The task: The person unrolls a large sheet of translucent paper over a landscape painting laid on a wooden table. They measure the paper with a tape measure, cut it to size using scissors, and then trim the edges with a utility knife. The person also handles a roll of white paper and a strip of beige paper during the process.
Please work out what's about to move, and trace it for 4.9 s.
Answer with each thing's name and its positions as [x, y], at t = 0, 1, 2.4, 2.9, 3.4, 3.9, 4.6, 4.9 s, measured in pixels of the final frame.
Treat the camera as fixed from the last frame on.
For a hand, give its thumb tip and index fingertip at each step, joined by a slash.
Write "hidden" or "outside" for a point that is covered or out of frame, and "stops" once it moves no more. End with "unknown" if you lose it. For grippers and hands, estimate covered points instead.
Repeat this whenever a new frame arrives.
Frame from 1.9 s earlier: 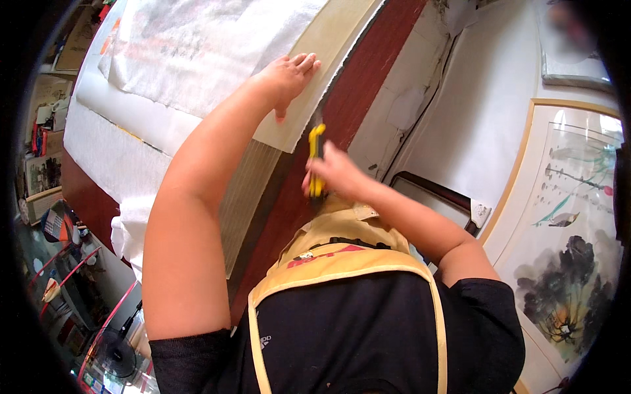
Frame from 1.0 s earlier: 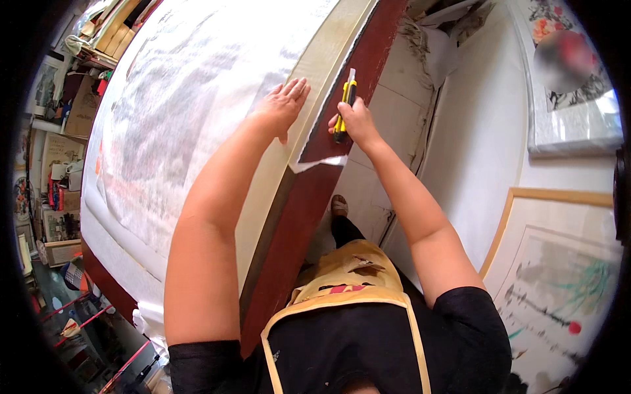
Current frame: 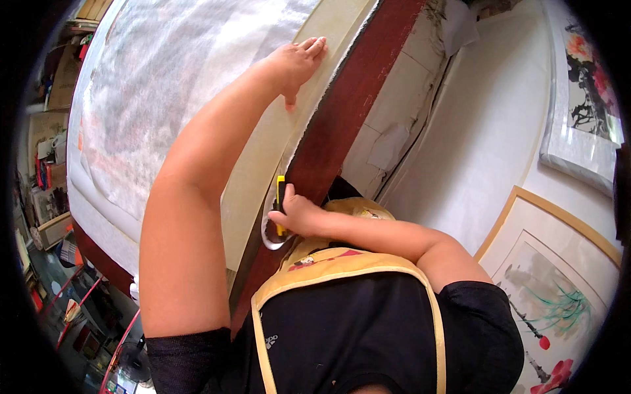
yellow and black utility knife: [281, 202] outside outside outside outside outside hidden hidden
thin white paper strip: [267, 231] [267, 231] [267, 231] [267, 231] [267, 231] outside outside outside
left hand: [285, 107]/[323, 47] [343, 2]/outside outside outside outside outside outside outside/[452, 2]
right hand: [272, 214]/[288, 197] outside outside outside outside outside unknown

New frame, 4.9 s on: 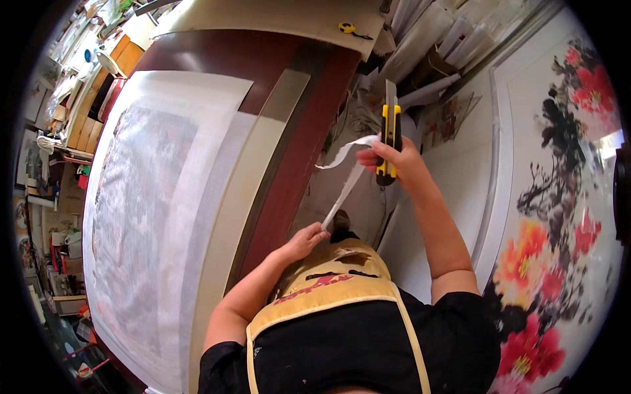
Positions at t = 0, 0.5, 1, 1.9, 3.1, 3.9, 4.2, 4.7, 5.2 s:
yellow and black utility knife: [389, 136] [422, 83] [402, 80] [411, 17] [273, 44] [260, 56] stops
long translucent yellowish ruler: [219, 246] [219, 246] [219, 246] [219, 246] [219, 246] [224, 299] [232, 300] [246, 312] [224, 368]
large white paper-backed painting sheet: [143, 207] [143, 207] [143, 207] [143, 207] [143, 207] [143, 207] [143, 207] [143, 207] [154, 248]
thin white paper strip: [353, 172] [403, 146] [367, 111] hidden hidden hidden hidden hidden hidden
left hand: [325, 234]/[326, 236] [357, 162]/[360, 166] [276, 123]/[276, 117] [292, 88]/[293, 89] [323, 189]/[320, 188] [232, 300]/[234, 295] [249, 298]/[251, 295] [253, 318]/[264, 319] [212, 362]/[217, 357]
right hand: [376, 142]/[370, 145] [411, 97]/[401, 99] [397, 102]/[397, 102] [405, 14]/[404, 18] [265, 67]/[253, 54] [327, 106]/[290, 97] [340, 104]/[305, 95] [317, 124]/[289, 116] [276, 110]/[281, 104]

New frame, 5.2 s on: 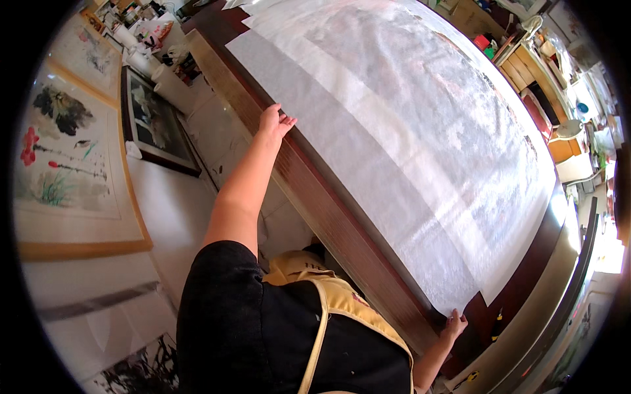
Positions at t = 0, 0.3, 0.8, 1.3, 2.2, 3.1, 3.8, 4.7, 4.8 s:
long translucent yellowish ruler: [296, 177] [296, 177] [296, 177] [296, 177] [296, 177] [296, 177] [344, 248] [384, 234] [384, 230]
large white paper-backed painting sheet: [419, 113] [417, 107] [424, 116] [404, 112] [413, 118] [418, 168] [445, 133] stops
left hand: [279, 104]/[280, 110] [286, 97]/[286, 101] [307, 107]/[314, 116] [269, 97]/[268, 103] [254, 123]/[242, 124] [287, 218]/[284, 221] [310, 210]/[315, 211] [353, 200]/[357, 203] [350, 196]/[355, 199]
right hand: [458, 309]/[459, 312] [461, 309]/[460, 308] [501, 312]/[498, 304] [450, 312]/[450, 311] [448, 314]/[446, 319] [438, 313]/[439, 318] [433, 354]/[458, 337] [446, 339]/[472, 323] [446, 338]/[473, 321]

